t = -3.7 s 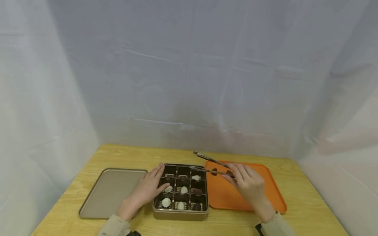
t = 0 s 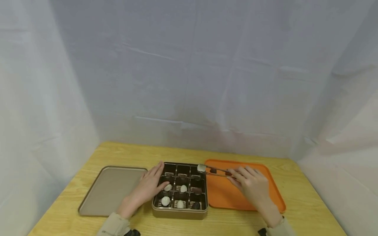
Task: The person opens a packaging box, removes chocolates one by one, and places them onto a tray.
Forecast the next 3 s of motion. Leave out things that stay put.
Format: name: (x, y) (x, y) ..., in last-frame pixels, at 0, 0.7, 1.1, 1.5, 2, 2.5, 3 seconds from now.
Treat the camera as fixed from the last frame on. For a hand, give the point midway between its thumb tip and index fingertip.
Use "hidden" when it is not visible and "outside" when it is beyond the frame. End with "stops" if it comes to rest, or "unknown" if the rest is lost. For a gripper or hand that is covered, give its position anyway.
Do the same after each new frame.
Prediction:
metal tongs: (223, 172) (261, 178) (264, 181) (263, 180) (262, 176) (245, 171) (210, 174)
white heart-shaped chocolate: (201, 168) (242, 170) (246, 174) (245, 174) (243, 175) hidden hidden
right hand: (223, 171) (263, 181) (264, 182) (261, 180) (261, 177) (243, 172) (211, 172)

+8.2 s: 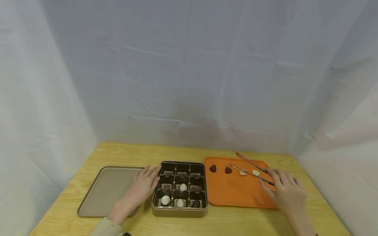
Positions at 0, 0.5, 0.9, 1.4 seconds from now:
metal tongs: (257, 171) (240, 170) (225, 172) (202, 176)
right hand: (257, 173) (241, 171) (225, 172) (205, 173)

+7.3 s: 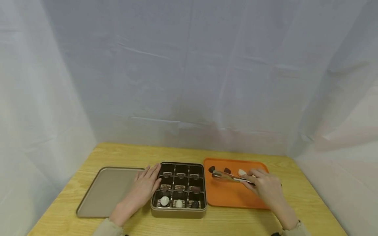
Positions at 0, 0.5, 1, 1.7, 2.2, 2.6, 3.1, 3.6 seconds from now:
metal tongs: (235, 178) (234, 181) (235, 180) (235, 182) (236, 181) (235, 176) (228, 176) (215, 182)
right hand: (235, 178) (233, 181) (234, 180) (234, 182) (235, 182) (235, 177) (229, 175) (219, 179)

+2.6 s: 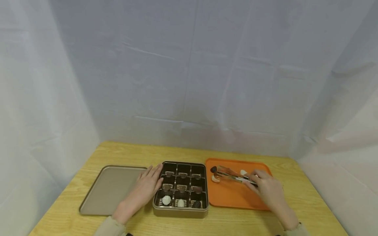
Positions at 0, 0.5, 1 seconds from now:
metal tongs: (237, 176) (230, 176) (216, 183)
right hand: (237, 178) (231, 175) (221, 179)

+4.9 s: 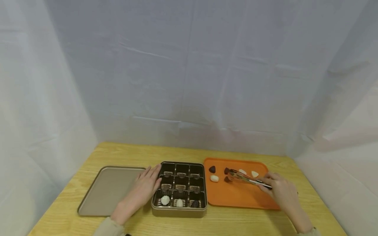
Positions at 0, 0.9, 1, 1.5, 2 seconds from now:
metal tongs: (250, 180) (248, 181) (250, 180) (240, 176) (219, 176)
right hand: (250, 182) (247, 181) (248, 180) (241, 176) (226, 176)

